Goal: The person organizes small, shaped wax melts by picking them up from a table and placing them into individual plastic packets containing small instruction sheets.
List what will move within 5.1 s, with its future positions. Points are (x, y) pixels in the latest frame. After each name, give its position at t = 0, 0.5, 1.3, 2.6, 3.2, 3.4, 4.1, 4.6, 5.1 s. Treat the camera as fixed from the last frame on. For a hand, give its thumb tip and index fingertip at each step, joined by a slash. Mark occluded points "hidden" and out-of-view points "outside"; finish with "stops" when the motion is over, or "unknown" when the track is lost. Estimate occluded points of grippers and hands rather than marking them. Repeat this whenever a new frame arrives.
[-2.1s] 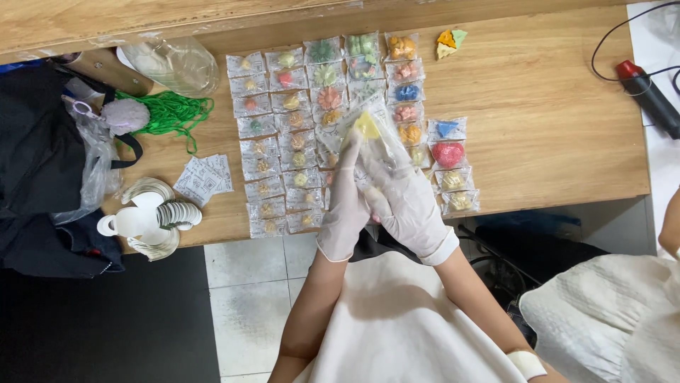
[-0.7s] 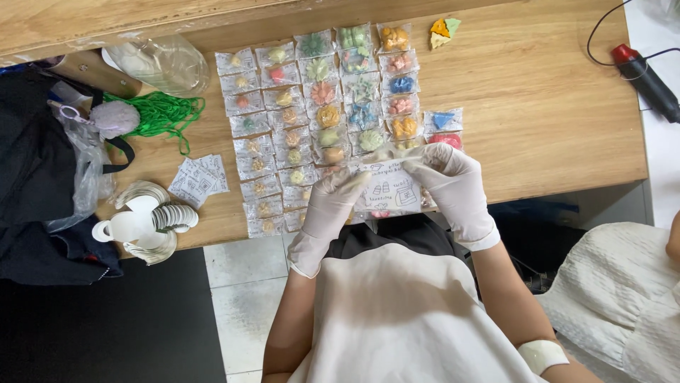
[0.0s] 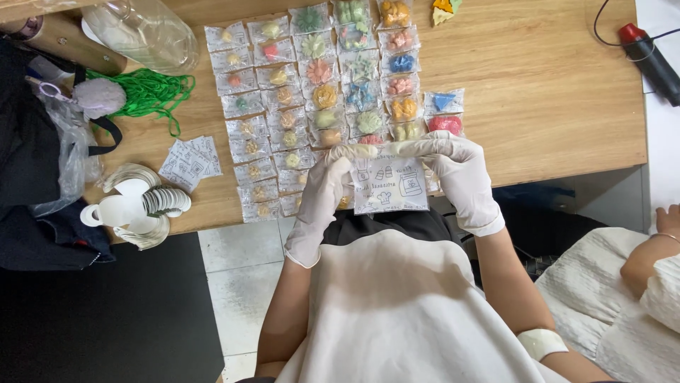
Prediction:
plastic packet with instruction sheet: (389, 182) (383, 185) (381, 207) (394, 222) (392, 228) (395, 227) (393, 219) (407, 169) (441, 50)
yellow tree-shaped wax melt: hidden hidden hidden hidden hidden hidden (393, 218) (409, 167) (441, 48)
left hand: (349, 160)/(365, 154) (368, 177)/(356, 134) (361, 197)/(363, 188) (382, 222)/(384, 213) (379, 222)/(385, 212) (375, 228)/(388, 216) (385, 217)/(389, 210) (368, 183)/(367, 174) (334, 205)/(331, 192)
right hand: (424, 160)/(409, 153) (400, 167)/(395, 152) (397, 190)/(393, 180) (397, 215)/(396, 205) (398, 224)/(395, 217) (402, 226)/(397, 220) (402, 231)/(397, 213) (412, 173)/(404, 164) (444, 49)/(439, 43)

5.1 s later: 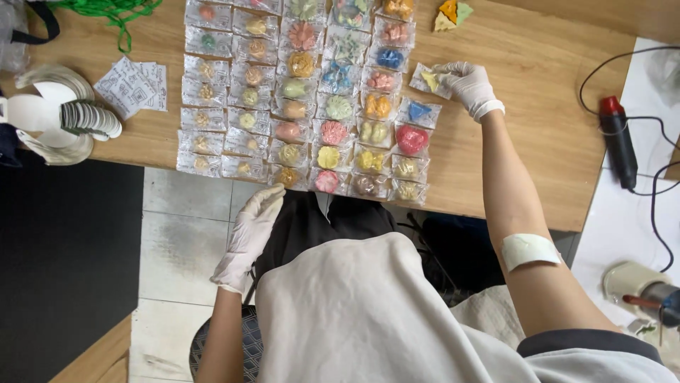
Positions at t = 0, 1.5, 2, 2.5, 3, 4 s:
plastic packet with instruction sheet: (430, 81) (414, 100) stops
yellow tree-shaped wax melt: (429, 80) (412, 100) stops
stack of empty printed packets: (132, 86) (132, 86) (132, 86) (132, 86) (152, 95) (113, 108)
right hand: (438, 77)/(436, 69) (338, 123)/(334, 105) (374, 158)/(376, 140) (384, 162)/(384, 149) (354, 155)/(354, 138) (263, 164)/(277, 137)

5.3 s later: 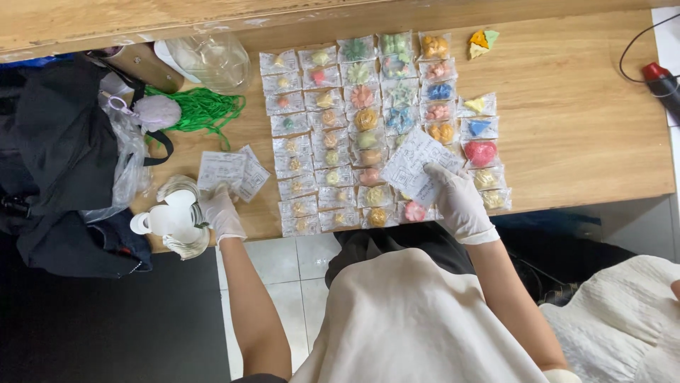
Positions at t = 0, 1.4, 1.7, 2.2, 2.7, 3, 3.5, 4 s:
plastic packet with instruction sheet: (421, 166) (382, 188) (391, 182) (394, 182) (389, 184) (380, 170) (404, 168) (396, 171)
left hand: (229, 181)/(226, 184) (380, 184)/(377, 172) (383, 178)/(378, 169) (385, 175)/(379, 170) (385, 176)/(379, 169) (367, 168)/(343, 153) (400, 180)/(373, 145) (409, 175)/(378, 134)
right hand: (428, 169)/(422, 159) (427, 171)/(421, 166) (429, 165)/(423, 165) (425, 167)/(435, 139) (419, 179)/(418, 163) (423, 180)/(419, 166) (418, 188)/(423, 174) (406, 193)/(413, 182)

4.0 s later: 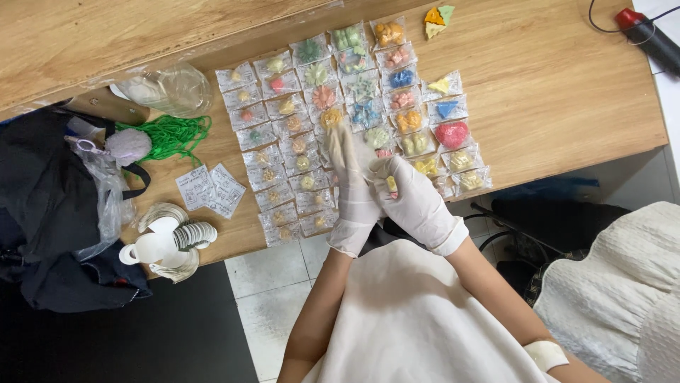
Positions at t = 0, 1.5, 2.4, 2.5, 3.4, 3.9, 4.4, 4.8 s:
plastic packet with instruction sheet: (363, 162) (342, 180) (352, 177) (348, 180) (346, 248) (332, 175) (335, 177) (338, 170)
green tree-shaped wax melt: (446, 13) (446, 13) (446, 13) (446, 13) (455, 25) (424, 161) (358, 192) (360, 185)
left hand: (380, 164)/(338, 127) (357, 193)/(324, 146) (331, 165)/(348, 162) (326, 171)/(339, 167) (319, 261)/(330, 238) (302, 190)/(322, 160) (302, 175)/(325, 150) (307, 172)/(319, 143)
right hand: (375, 184)/(381, 172) (365, 186)/(371, 181) (396, 150)/(402, 139) (407, 135)/(412, 123) (442, 41)/(452, 27) (428, 178)/(413, 144) (362, 216)/(356, 174) (361, 203)/(363, 170)

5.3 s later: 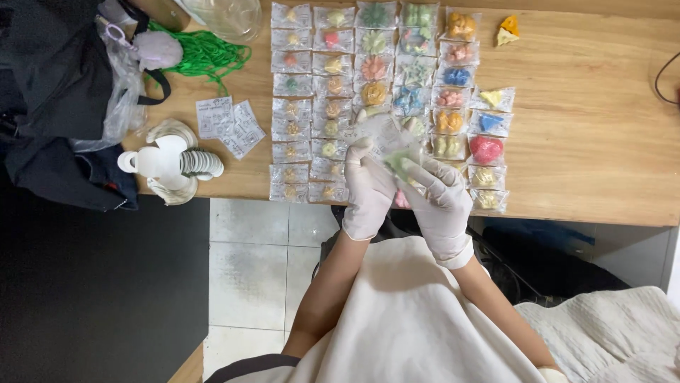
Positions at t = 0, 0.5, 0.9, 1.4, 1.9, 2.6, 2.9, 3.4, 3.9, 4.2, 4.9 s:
plastic packet with instruction sheet: (381, 141) (392, 145) (413, 150) (395, 163) (412, 171) (394, 164) (400, 167) (427, 207) (440, 190) (430, 191) (407, 222)
green tree-shaped wax melt: (399, 163) (396, 156) (419, 154) (401, 157) (414, 165) (396, 169) (396, 173) (434, 203) hidden hidden hidden
left hand: (362, 143)/(377, 113) (370, 132)/(393, 109) (401, 157)/(406, 145) (382, 167)/(389, 158) (394, 174)/(404, 164) (383, 161)/(389, 160) (383, 164)/(389, 155) (412, 187)/(422, 180) (428, 204)/(432, 164) (403, 179)/(410, 162) (379, 201)/(389, 198)
right hand: (400, 184)/(408, 162) (419, 176)/(419, 171) (435, 164)/(439, 154) (405, 204)/(406, 163) (420, 189)/(417, 173) (437, 182)/(437, 174) (453, 182)/(448, 156) (451, 202)/(450, 171) (454, 176)/(455, 170) (451, 164)/(450, 155) (443, 199)/(431, 196)

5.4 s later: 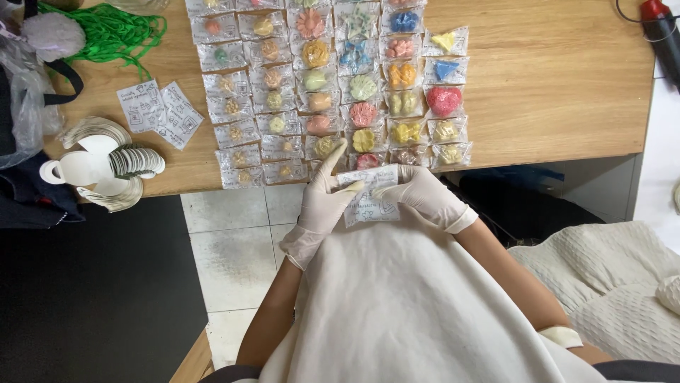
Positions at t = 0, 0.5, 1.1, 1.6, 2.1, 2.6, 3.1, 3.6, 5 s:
plastic packet with instruction sheet: (370, 196) (372, 202) (373, 202) (372, 209) (377, 209) (383, 212) (381, 215) (372, 193) (425, 2)
green tree-shaped wax melt: hidden hidden hidden hidden hidden hidden hidden (370, 195) (420, 2)
left hand: (359, 186)/(348, 148) (366, 199)/(367, 184) (359, 188)/(362, 175) (360, 201)/(364, 183) (363, 199)/(365, 188) (369, 215)/(376, 206) (383, 234)/(377, 206) (365, 193)/(366, 182) (314, 193)/(309, 179)
right hand: (379, 195)/(369, 184) (383, 197)/(376, 190) (385, 182)/(379, 177) (385, 198)/(379, 188) (387, 198)/(381, 191) (393, 203)/(389, 200) (399, 225)/(383, 205) (376, 199)/(372, 182) outside

